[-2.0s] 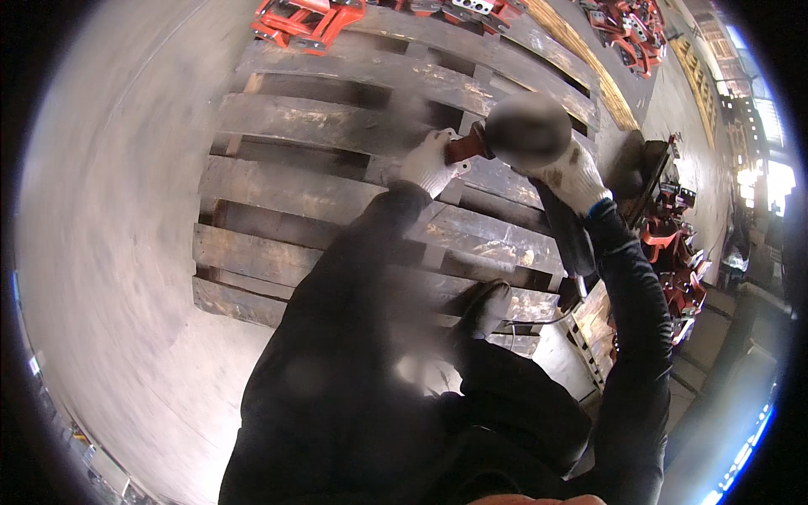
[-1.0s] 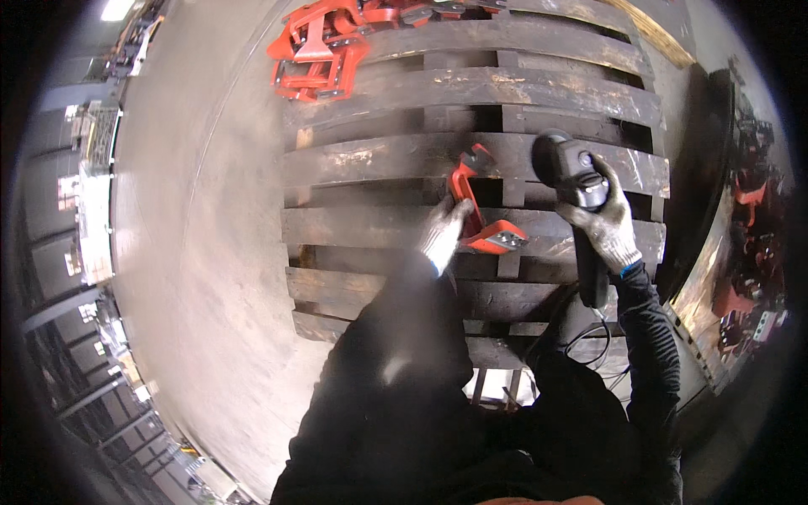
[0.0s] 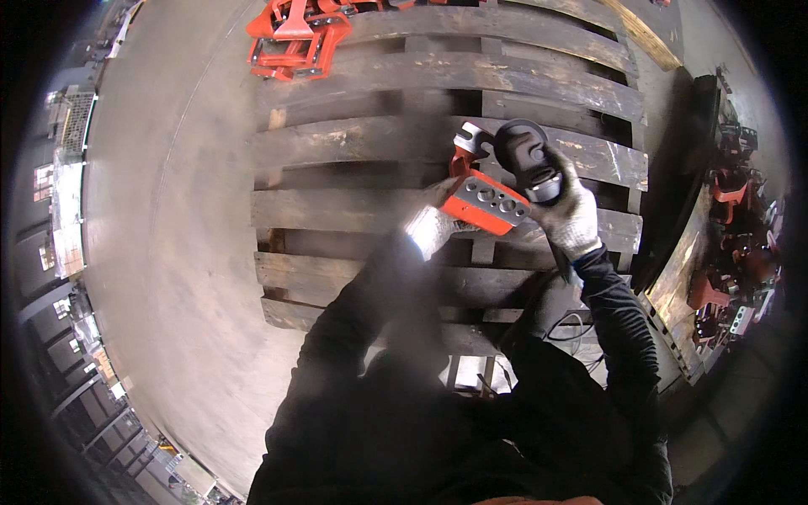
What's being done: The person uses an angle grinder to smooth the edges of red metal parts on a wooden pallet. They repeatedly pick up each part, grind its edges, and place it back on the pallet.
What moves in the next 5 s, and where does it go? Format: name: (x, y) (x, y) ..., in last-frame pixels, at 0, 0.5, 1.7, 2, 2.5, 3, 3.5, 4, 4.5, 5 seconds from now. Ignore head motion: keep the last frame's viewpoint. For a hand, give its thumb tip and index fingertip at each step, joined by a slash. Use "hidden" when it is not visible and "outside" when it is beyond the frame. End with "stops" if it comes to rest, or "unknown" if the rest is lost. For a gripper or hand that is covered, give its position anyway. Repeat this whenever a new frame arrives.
black angle grinder: (540, 183) (521, 171) (527, 174) (554, 194) (525, 209) (534, 196) (540, 203) (519, 179) (516, 182) (526, 196)
red metal bracket: (477, 189) (496, 198) (483, 189) (444, 162) (425, 150) (436, 159) (432, 156) (436, 151) stops
left hand: (466, 202)/(475, 193) (477, 186)/(491, 189) (467, 202)/(474, 184) (430, 156)/(438, 162) (422, 146)/(415, 152) (426, 154)/(433, 159) (403, 150)/(418, 148) (437, 154)/(438, 147) (415, 149)/(431, 150) (401, 146)/(416, 145)
right hand: (526, 200)/(547, 149) (520, 207)/(529, 153) (517, 213)/(532, 158) (535, 211)/(565, 165) (508, 229)/(531, 166) (518, 215)/(537, 161) (525, 226)/(536, 173) (501, 198)/(526, 138) (498, 206)/(522, 146) (505, 217)/(531, 164)

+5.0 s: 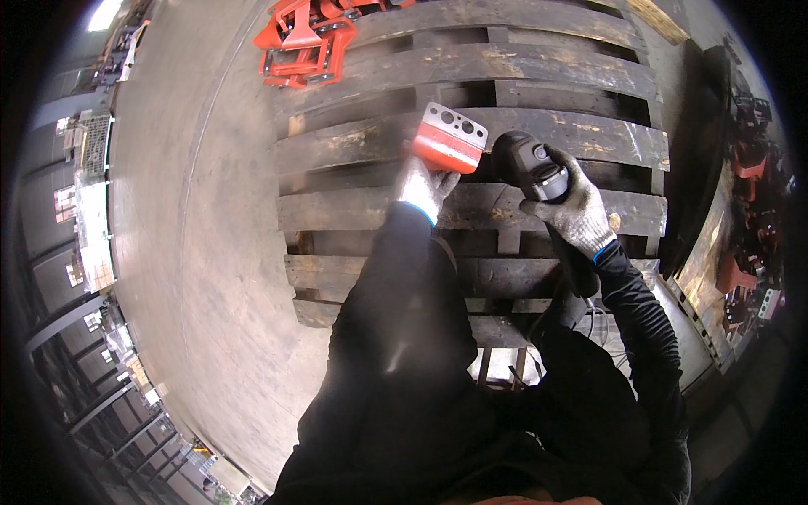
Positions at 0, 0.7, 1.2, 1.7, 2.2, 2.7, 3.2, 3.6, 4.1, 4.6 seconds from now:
black angle grinder: (545, 183) (524, 165) (511, 163) (553, 168) (554, 178) (563, 186) (579, 169) (580, 149) (557, 146) (558, 159)
red metal bracket: (448, 140) (458, 146) (448, 146) (453, 141) (456, 140) (458, 141) (465, 146) (499, 116) (503, 129) (497, 122)
left hand: (417, 143)/(433, 140) (429, 147)/(452, 143) (427, 151)/(440, 145) (425, 145)/(442, 143) (434, 144)/(448, 137) (438, 147)/(453, 133) (433, 144)/(449, 139) (489, 134)/(448, 110) (489, 142)/(466, 119) (488, 138)/(467, 115)
right hand: (526, 205)/(547, 150) (512, 194)/(530, 130) (503, 191)/(517, 127) (534, 193)/(556, 140) (537, 205)/(558, 146) (543, 206)/(566, 147) (558, 182)/(583, 132) (562, 158)/(581, 117) (529, 123)/(527, 92) (544, 169)/(545, 142)

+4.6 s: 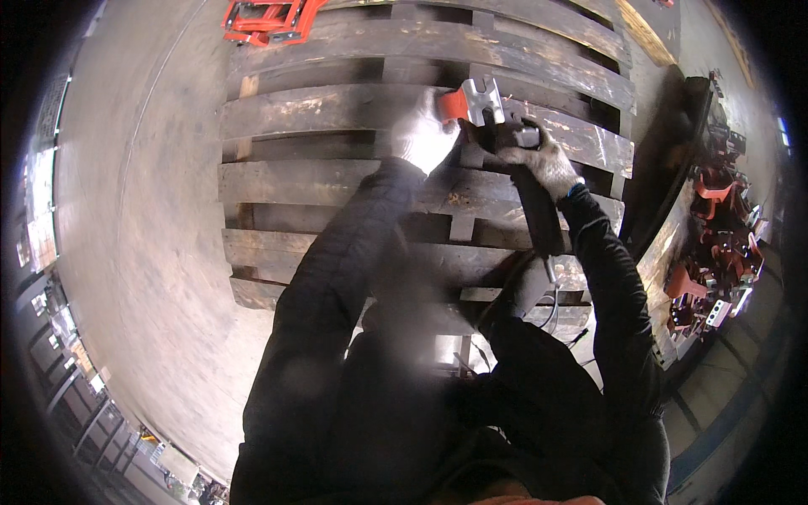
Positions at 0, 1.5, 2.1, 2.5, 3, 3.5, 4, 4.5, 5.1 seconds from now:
black angle grinder: (524, 151) (514, 161) (514, 166) (517, 150) (507, 144) (515, 125) (499, 122) (511, 127) (545, 161)
left hand: (455, 120)/(437, 94) (459, 121)/(443, 96) (460, 119)/(442, 91) (460, 118)/(444, 94) (460, 120)/(442, 95) (460, 120)/(443, 94) (460, 123)/(444, 98) (458, 123)/(442, 94) (453, 119)/(421, 89)
right hand: (509, 159)/(512, 132) (476, 138)/(495, 98) (498, 186)/(518, 138) (499, 170)/(520, 123) (495, 159)/(516, 112) (493, 138)/(515, 94) (489, 121)/(506, 82) (487, 142)/(512, 95) (527, 175)/(555, 137)

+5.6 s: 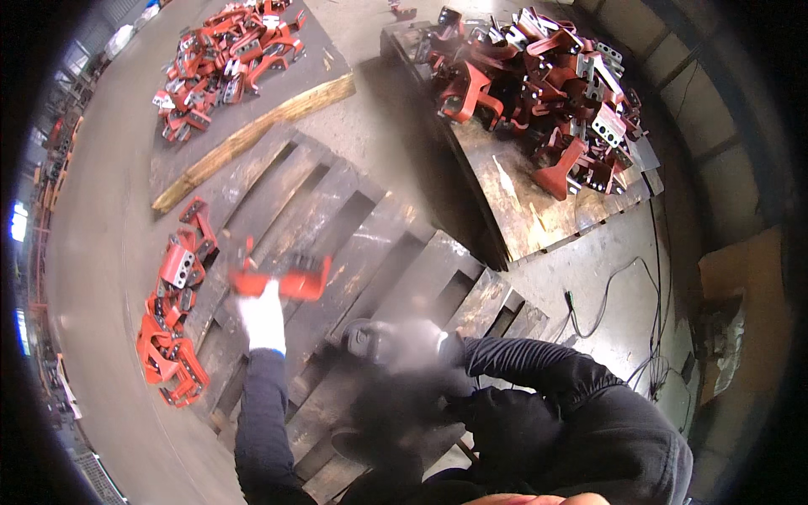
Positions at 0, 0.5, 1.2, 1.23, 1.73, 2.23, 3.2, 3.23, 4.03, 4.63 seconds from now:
black angle grinder: (372, 343) (369, 306) (375, 323) (373, 324) (353, 311) (364, 308) (342, 302) (339, 303) (317, 306) (305, 327)
red metal bracket: (280, 278) (580, 32) hidden hidden hidden hidden hidden hidden hidden hidden
red metal bracket: (155, 353) (155, 353) (155, 353) (155, 353) (163, 351) (158, 346) (302, 332) (300, 334) (301, 338) (305, 325)
left hand: (273, 278)/(248, 273) (347, 100)/(351, 90) (247, 378)/(218, 383) (244, 379)/(216, 383) (165, 333)/(167, 340) (146, 337)/(151, 326) (308, 350)/(291, 339) (308, 350)/(291, 340) (306, 352)/(291, 344) (313, 340)/(299, 335)
right hand: (388, 367)/(369, 322) (379, 331)/(368, 288) (372, 343)/(360, 297) (371, 344)/(358, 297) (352, 333)/(344, 285) (362, 327)/(352, 280) (332, 320)/(330, 276) (330, 319)/(327, 276) (326, 313)/(307, 307) (311, 356)/(289, 305)

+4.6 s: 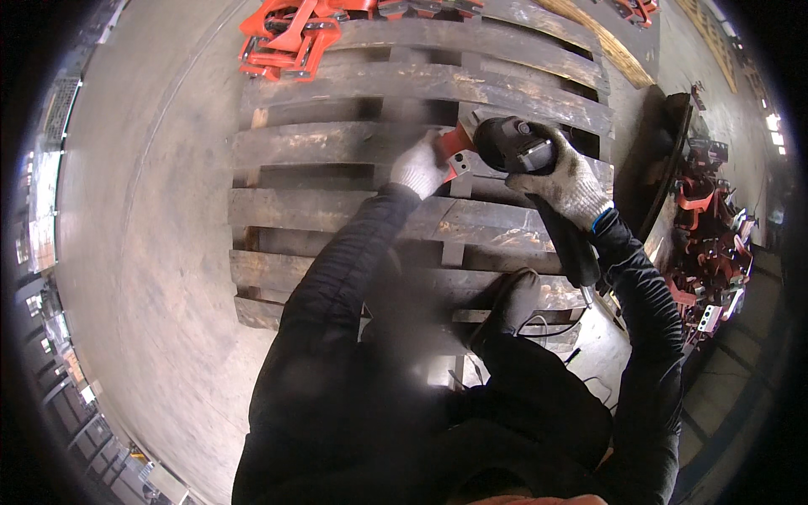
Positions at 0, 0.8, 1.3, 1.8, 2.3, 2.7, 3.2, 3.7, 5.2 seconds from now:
black angle grinder: (535, 162) (537, 167) (536, 155) (540, 145) (565, 191) (533, 183) (529, 184) (506, 185) (499, 177)
red metal bracket: (458, 145) (462, 140) (463, 140) (462, 140) (451, 137) (451, 186) (463, 192) (473, 198) (475, 195)
left hand: (443, 160)/(439, 143) (447, 159)/(440, 139) (449, 159)/(443, 141) (449, 160)/(442, 142) (435, 153)/(415, 137) (442, 181)/(441, 180) (450, 183)/(451, 186) (469, 200)/(476, 194) (455, 209)/(464, 200)
right hand: (516, 183)/(536, 133) (518, 193)/(533, 135) (515, 179)/(527, 126) (522, 169)/(535, 125) (549, 198)/(561, 164) (513, 193)/(539, 150) (514, 191)/(531, 155) (501, 207)/(518, 161) (497, 220)/(510, 169)

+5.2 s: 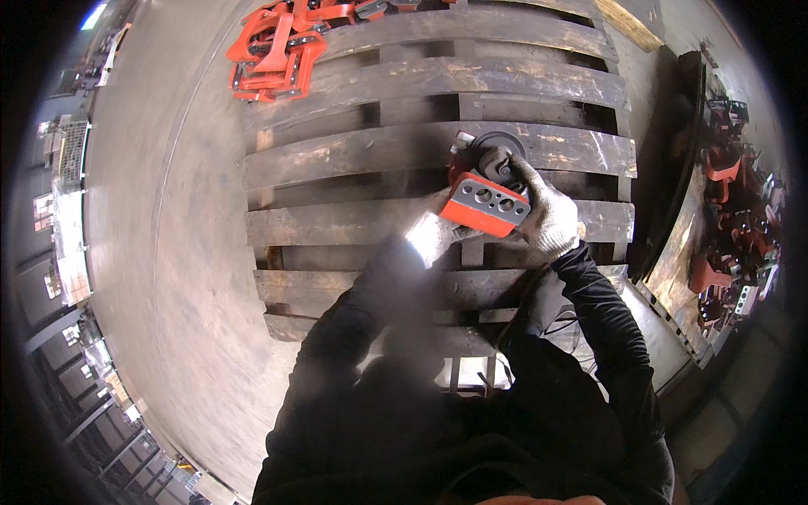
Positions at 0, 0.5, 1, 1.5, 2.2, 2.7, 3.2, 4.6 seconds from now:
black angle grinder: (508, 170) (544, 196) (504, 203) (525, 190) (529, 198) (493, 168) (485, 176) (544, 173)
red metal bracket: (480, 196) (424, 160) (407, 148) (420, 159) (420, 153) (422, 158) (412, 152) (432, 158)
left hand: (465, 211)/(475, 199) (408, 152)/(415, 161) (407, 153)/(405, 159) (403, 154)/(412, 162) (392, 153)/(404, 149) (406, 157)/(414, 155) (393, 152)/(414, 150) (403, 144)/(416, 140)
right hand: (511, 216)/(518, 160) (523, 217)/(549, 164) (491, 231)/(509, 166) (504, 209)/(524, 158) (514, 210)/(527, 167) (474, 193)/(497, 130) (475, 199)/(491, 136) (520, 189)/(548, 136)

